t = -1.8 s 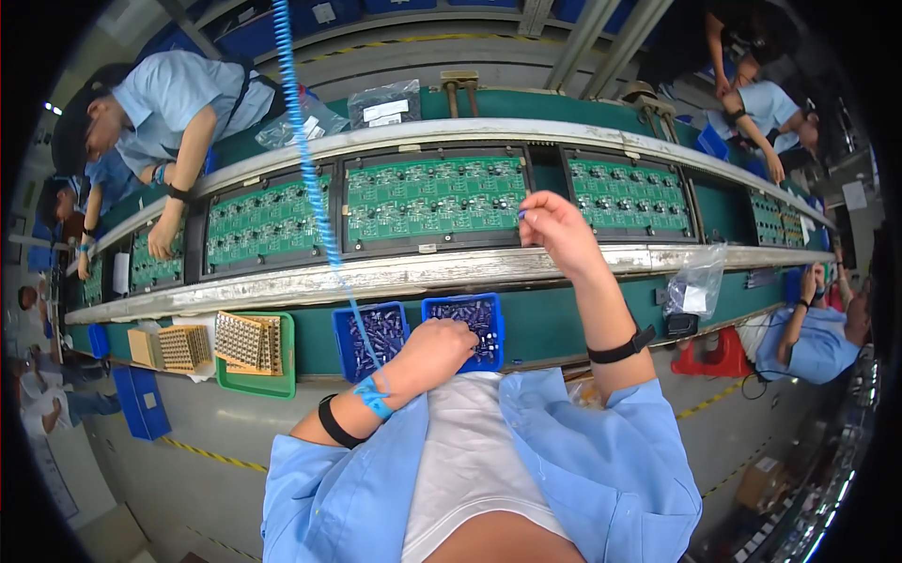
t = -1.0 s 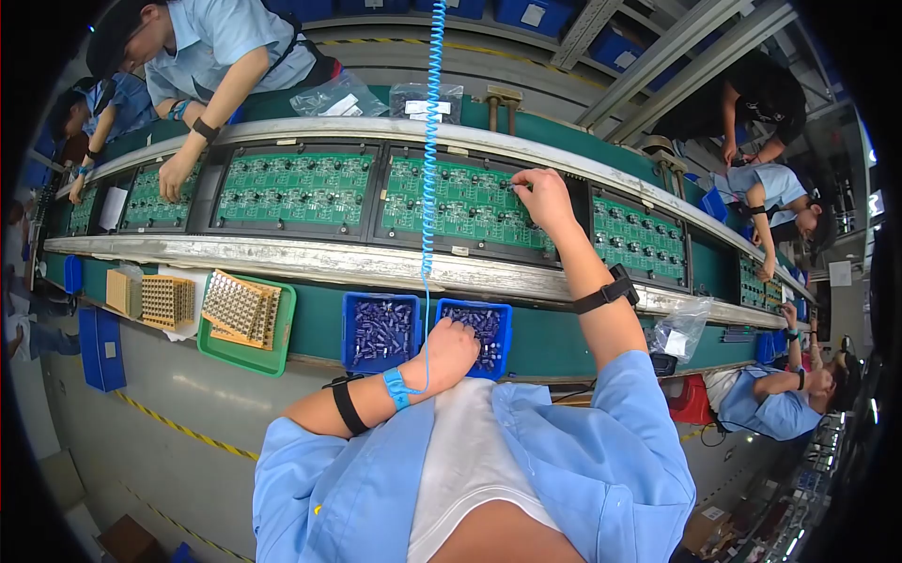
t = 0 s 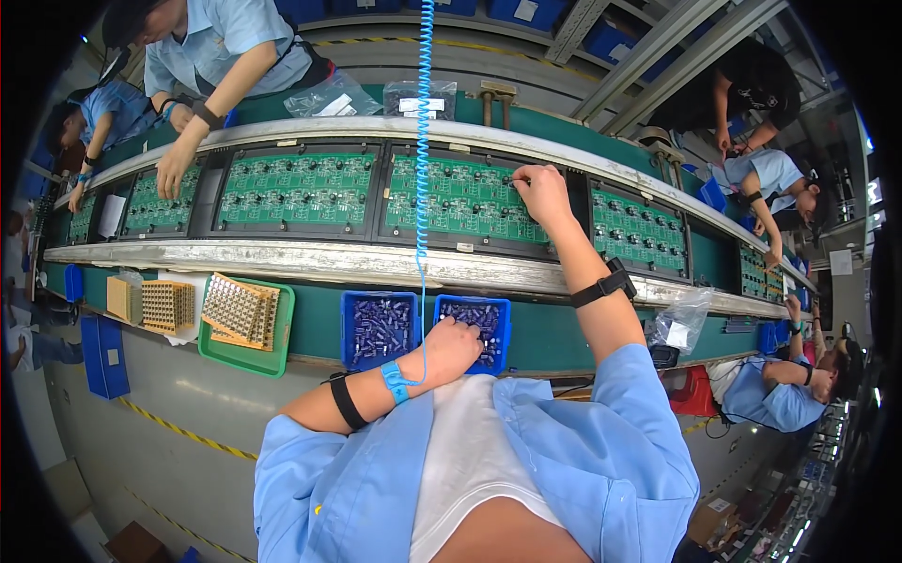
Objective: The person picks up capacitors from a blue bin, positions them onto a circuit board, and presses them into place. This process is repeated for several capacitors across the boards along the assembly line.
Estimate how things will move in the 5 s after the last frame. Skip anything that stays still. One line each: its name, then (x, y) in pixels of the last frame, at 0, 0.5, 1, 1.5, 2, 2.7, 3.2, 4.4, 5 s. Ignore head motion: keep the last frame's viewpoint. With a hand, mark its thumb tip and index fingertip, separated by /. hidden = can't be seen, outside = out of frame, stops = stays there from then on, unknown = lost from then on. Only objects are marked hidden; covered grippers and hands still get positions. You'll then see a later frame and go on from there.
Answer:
small purple capacitor: hidden hidden hidden (480, 314) (527, 240) (519, 217) (520, 221) hidden hidden
small purple capacitor: hidden hidden hidden hidden hidden hidden hidden (422, 317) (516, 197)
left hand: (455, 360)/(454, 360) (472, 359)/(470, 354) (469, 363)/(470, 357) (465, 329)/(466, 313) (453, 364)/(454, 361) (452, 363)/(450, 361) (459, 368)/(458, 363) (405, 314)/(410, 307) (441, 372)/(443, 370)
right hand: (503, 179)/(503, 175) (524, 189)/(526, 186) (517, 246)/(516, 239) (476, 314)/(472, 309) (514, 242)/(512, 238) (512, 216)/(511, 212) (514, 221)/(512, 215) (412, 324)/(409, 312) (508, 197)/(509, 187)

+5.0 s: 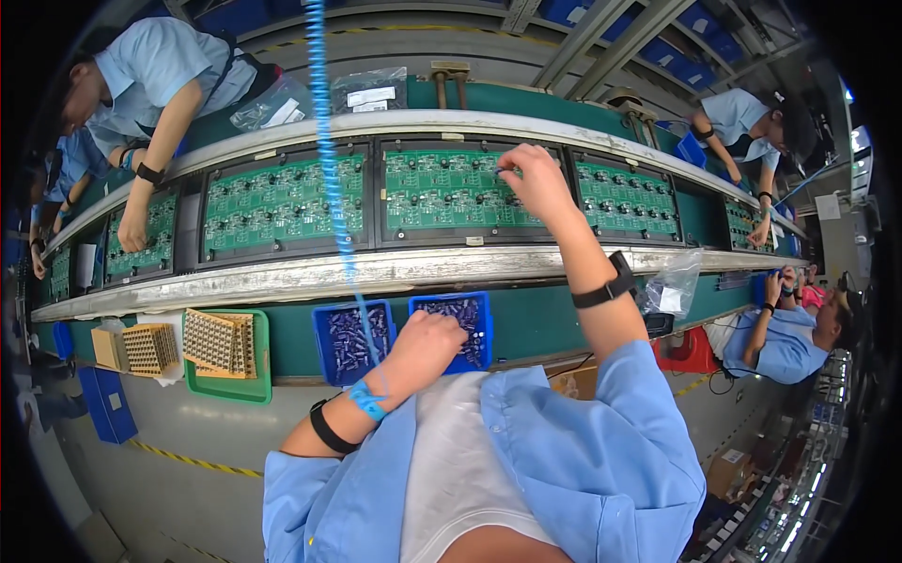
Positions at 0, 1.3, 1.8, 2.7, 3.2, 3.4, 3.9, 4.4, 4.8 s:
small purple capacitor: hidden hidden (454, 326) (437, 297) (433, 301) (432, 299) (425, 298) (425, 289) (462, 254)
left hand: (445, 352)/(446, 349) (426, 354)/(421, 352) (440, 339)/(436, 330) (429, 312)/(422, 301) (424, 313)/(418, 303) (422, 313)/(416, 303) (418, 312)/(410, 304) (412, 298)/(408, 290) (443, 254)/(448, 253)
right hand: (491, 171)/(491, 162) (480, 164)/(478, 160) (482, 163)/(481, 159) (488, 160)/(488, 153) (488, 161)/(489, 155) (488, 157)/(488, 154) (487, 160)/(487, 153) (480, 174)/(481, 166) (452, 274)/(450, 257)

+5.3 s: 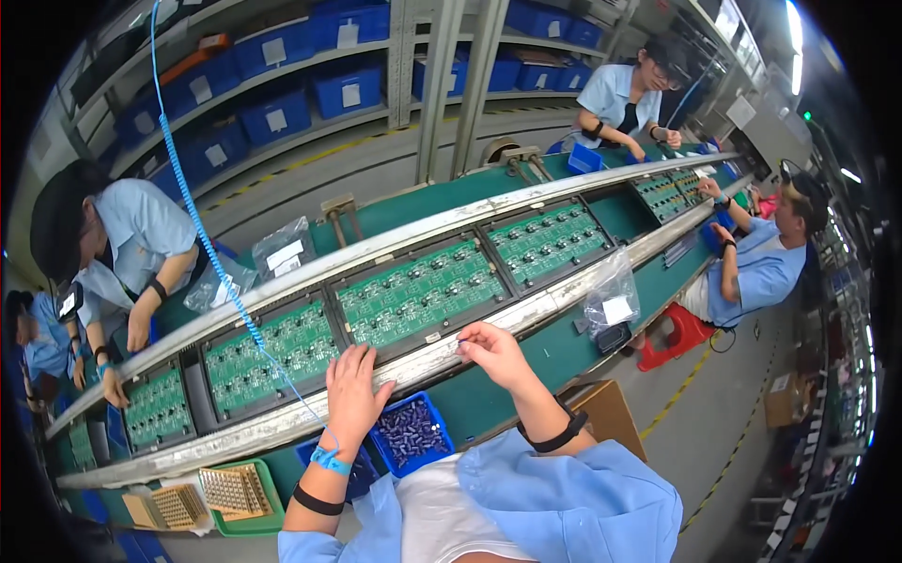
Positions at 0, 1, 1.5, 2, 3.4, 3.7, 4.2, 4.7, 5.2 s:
small purple capacitor: (461, 341) (449, 341) (459, 331) (433, 327) (334, 312) (326, 324) (324, 324) (328, 321) (335, 320)
left hand: (381, 393)/(365, 361) (384, 384)/(369, 347) (382, 385)/(367, 356) (374, 390)/(357, 362) (319, 411)/(297, 384) (383, 430)/(372, 416) (437, 436)/(435, 437) (444, 434)/(443, 435) (443, 426)/(443, 418)
right hand: (449, 352)/(445, 339) (443, 350)/(438, 341) (450, 348)/(448, 339) (430, 339)/(429, 332) (329, 320)/(327, 313) (323, 331)/(321, 326) (320, 330)/(320, 324) (323, 326)/(323, 321) (329, 324)/(330, 320)

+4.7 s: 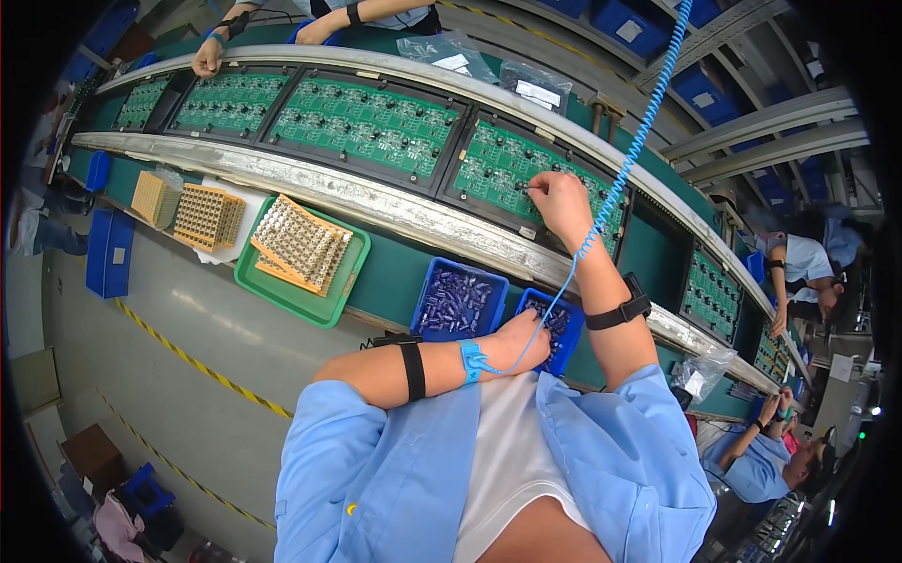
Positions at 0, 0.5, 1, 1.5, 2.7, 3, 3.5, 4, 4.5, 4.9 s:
small purple capacitor: hidden hidden (540, 279) (523, 246) (547, 154) (546, 153) (551, 152) (555, 156) (571, 164) hidden
left hand: (519, 359)/(515, 357) (540, 359)/(544, 353) (530, 295)/(532, 282) (508, 255)/(512, 247) (536, 348)/(535, 345) (527, 349)/(524, 347) (527, 350)/(524, 345) (527, 351)/(524, 345) (543, 354)/(540, 347) (556, 350)/(554, 345)
right hand: (519, 188)/(522, 184) (524, 191)/(527, 189) (530, 194)/(531, 195) (532, 236)/(532, 221) (539, 158)/(541, 150) (536, 154)/(538, 149) (542, 152)/(544, 151) (546, 157)/(550, 157) (561, 162)/(569, 163) (586, 168)/(595, 162)

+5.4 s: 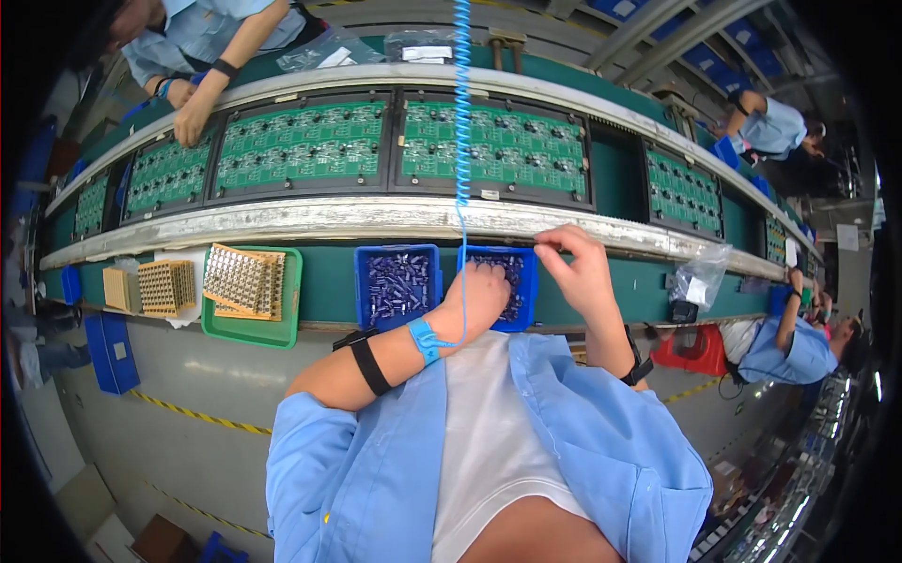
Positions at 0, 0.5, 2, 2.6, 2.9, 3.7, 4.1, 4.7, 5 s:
small purple capacitor: hidden hidden (526, 240) (504, 274) (503, 278) (507, 278) (507, 177) (494, 142) (497, 140)
left hand: (481, 302)/(479, 300) (447, 307)/(447, 305) (466, 297)/(473, 271) (478, 291)/(482, 276) (477, 297)/(478, 284) (471, 296)/(481, 274) (464, 302)/(461, 287) (469, 295)/(464, 283) unknown
right hand: (527, 255)/(527, 243) (505, 338)/(508, 332) (523, 249)/(514, 233) (502, 281)/(493, 267) (500, 286)/(491, 276) (503, 285)/(495, 272) (496, 179)/(496, 171) (485, 145)/(484, 139) (488, 142)/(487, 137)

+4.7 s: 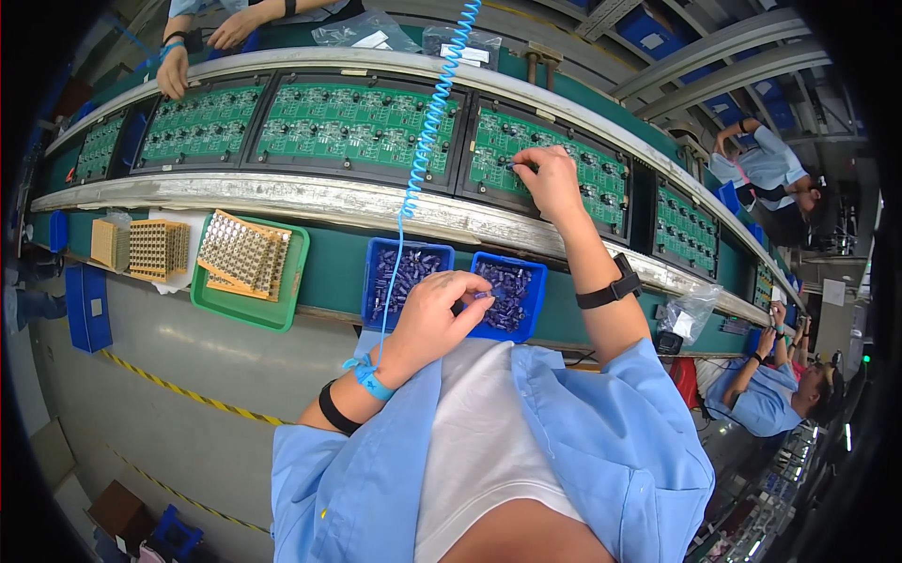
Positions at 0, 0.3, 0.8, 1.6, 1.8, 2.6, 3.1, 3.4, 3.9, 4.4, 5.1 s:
small purple capacitor: (513, 165) (516, 164) (517, 165) (517, 168) (518, 170) (525, 178) (522, 183) hidden hidden hidden hidden
small purple capacitor: (485, 294) hidden hidden (485, 296) (487, 296) (492, 299) (487, 292) (467, 237) (448, 155) (419, 137) (411, 131)
right hand: (504, 166)/(504, 161) (507, 164)/(507, 159) (510, 166)/(509, 162) (510, 170)/(511, 165) (513, 170)/(513, 165) (519, 179)/(516, 176) (515, 182)/(516, 177) (513, 200)/(516, 192) (425, 308)/(425, 299) (367, 347)/(369, 338) (350, 376)/(355, 372)

